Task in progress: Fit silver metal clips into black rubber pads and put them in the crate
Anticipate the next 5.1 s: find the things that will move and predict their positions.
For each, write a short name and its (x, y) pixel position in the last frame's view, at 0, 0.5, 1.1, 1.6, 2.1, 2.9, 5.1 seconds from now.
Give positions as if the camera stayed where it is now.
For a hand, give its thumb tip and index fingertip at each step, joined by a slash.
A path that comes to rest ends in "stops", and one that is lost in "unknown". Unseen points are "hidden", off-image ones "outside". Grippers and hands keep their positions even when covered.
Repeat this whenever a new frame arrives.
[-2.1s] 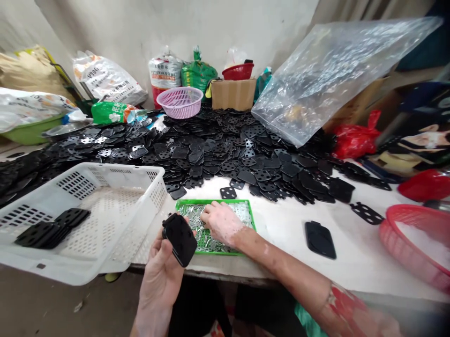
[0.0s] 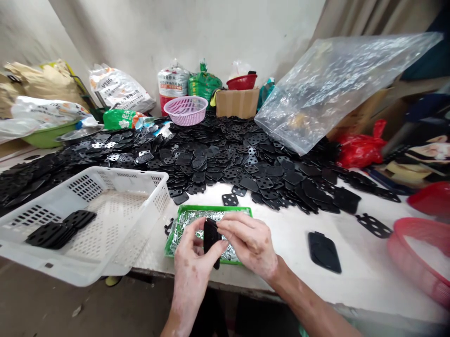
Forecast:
black rubber pad with perforated flap: (211, 241) (183, 240) (94, 243) (82, 211) (77, 214) stops
solid black rubber pad: (324, 253) (324, 253) hidden hidden hidden hidden (330, 246)
left hand: (222, 238)/(205, 221) (175, 235)/(175, 216) (65, 243)/(87, 225) outside (65, 284)/(24, 265) (63, 284)/(30, 266) (216, 252)/(220, 235)
right hand: (224, 228)/(216, 230) (178, 225)/(177, 208) (95, 235)/(105, 235) (89, 206)/(91, 207) (78, 207)/(84, 208) (64, 236)/(60, 244) (317, 249)/(317, 229)

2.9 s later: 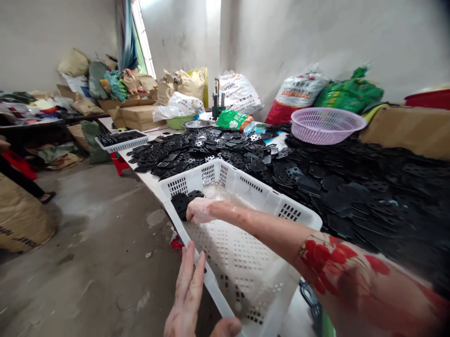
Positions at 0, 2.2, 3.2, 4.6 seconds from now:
left hand: (223, 304)/(202, 258) outside outside/(391, 334) outside

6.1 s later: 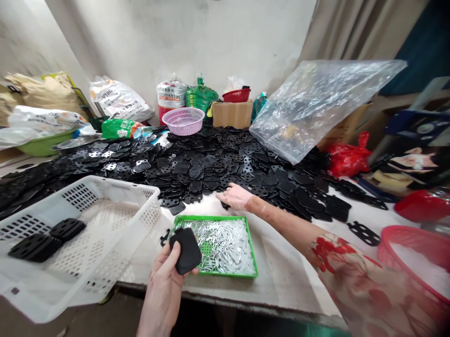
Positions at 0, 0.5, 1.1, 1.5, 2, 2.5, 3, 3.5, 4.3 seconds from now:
solid black rubber pad: (186, 251) (184, 250) (185, 251) (195, 250) (200, 252) (204, 256) (199, 251) (195, 246) (199, 248)
black perforated rubber flap: (225, 204) (228, 209) (226, 203) (212, 232) (200, 246) (203, 251) (201, 250) (194, 244) (198, 246)
left hand: (186, 240)/(186, 234) (185, 240)/(186, 234) (186, 241)/(187, 235) (188, 239)/(193, 236) (196, 243)/(201, 235) (202, 248)/(204, 244) (195, 244)/(195, 237) (189, 243)/(190, 233) (193, 246)/(191, 234)
right hand: (227, 203)/(223, 201) (234, 214)/(225, 207) (233, 207)/(230, 206) (209, 227)/(199, 216) (206, 239)/(201, 229) (208, 244)/(206, 244) (207, 240)/(202, 232) (207, 240)/(197, 226) (208, 239)/(199, 232)

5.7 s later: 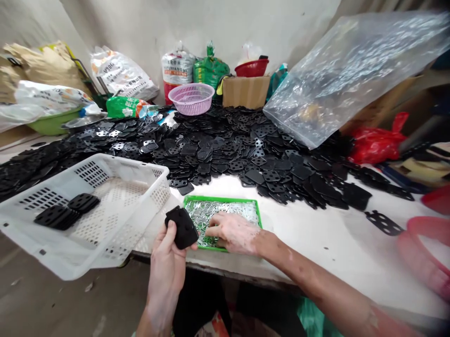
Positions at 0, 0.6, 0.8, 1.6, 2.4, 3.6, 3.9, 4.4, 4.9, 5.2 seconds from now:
solid black rubber pad: (182, 228) (186, 230) (187, 230) (212, 231) (221, 232) (219, 232) (223, 242) (209, 242) (193, 232) (200, 233)
black perforated rubber flap: (182, 227) (186, 229) (187, 228) (212, 230) (221, 230) (219, 230) (222, 237) (209, 239) (194, 232) (201, 230)
silver metal clip: hidden hidden hidden (218, 207) (224, 209) (222, 213) (220, 215) (201, 220) hidden hidden
left hand: (178, 221)/(182, 219) (181, 222)/(185, 219) (183, 221)/(186, 218) (209, 222)/(212, 218) (217, 221)/(220, 216) (219, 222)/(217, 218) (208, 224)/(223, 219) (197, 239)/(201, 225) (189, 226)/(187, 211) (205, 225)/(196, 210)
right hand: (216, 242)/(214, 242) (226, 233)/(223, 235) (222, 239)/(223, 238) (222, 210)/(216, 207) (229, 209)/(227, 208) (230, 210)/(219, 192) (230, 216)/(217, 195) (218, 213)/(209, 192) (226, 228)/(225, 229) (234, 229)/(231, 234)

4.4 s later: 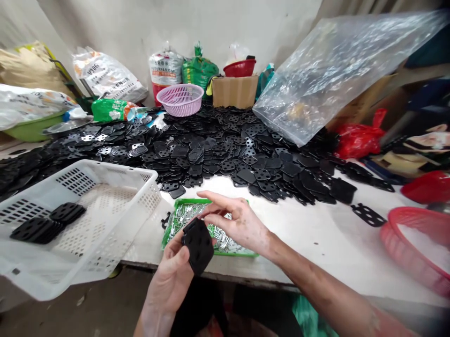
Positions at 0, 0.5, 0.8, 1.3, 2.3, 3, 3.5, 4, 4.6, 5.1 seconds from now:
solid black rubber pad: (198, 246) (182, 237) (190, 237) (212, 233) (213, 233) (216, 233) (214, 235) (206, 240) (73, 251) (26, 228)
black perforated rubber flap: (198, 243) (184, 236) (191, 234) (213, 231) (214, 229) (216, 230) (214, 231) (207, 235) (68, 246) (20, 225)
silver metal clip: hidden hidden hidden (219, 218) (225, 210) (221, 215) (219, 215) (206, 218) hidden hidden
left hand: (186, 244)/(191, 228) (177, 231)/(177, 215) (194, 229)/(186, 214) (223, 232)/(209, 215) (224, 228)/(210, 212) (226, 228)/(212, 212) (225, 227)/(210, 213) (218, 234)/(206, 214) (27, 247)/(61, 223) outside/(18, 195)
right hand: (207, 216)/(197, 195) (218, 229)/(218, 231) (227, 230)/(224, 235) (220, 215)/(220, 216) (225, 205)/(226, 207) (223, 214)/(225, 212) (226, 214)/(223, 221) (214, 222)/(207, 228) (91, 236)/(103, 246) (37, 221)/(53, 222)

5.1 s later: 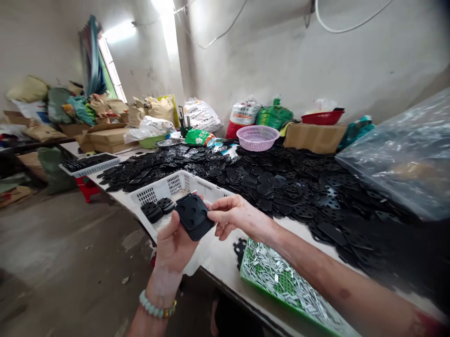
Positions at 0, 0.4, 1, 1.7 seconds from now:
solid black rubber pad: (195, 217) (167, 214) (156, 223) (157, 220)
black perforated rubber flap: (193, 213) (164, 211) (154, 220) (156, 217)
left hand: (176, 209)/(190, 193) (141, 207)/(158, 193) (133, 212)/(152, 202) (137, 206)/(157, 201)
right hand: (205, 216)/(204, 218) (176, 206)/(174, 212) (162, 216)/(165, 221) (163, 213)/(166, 218)

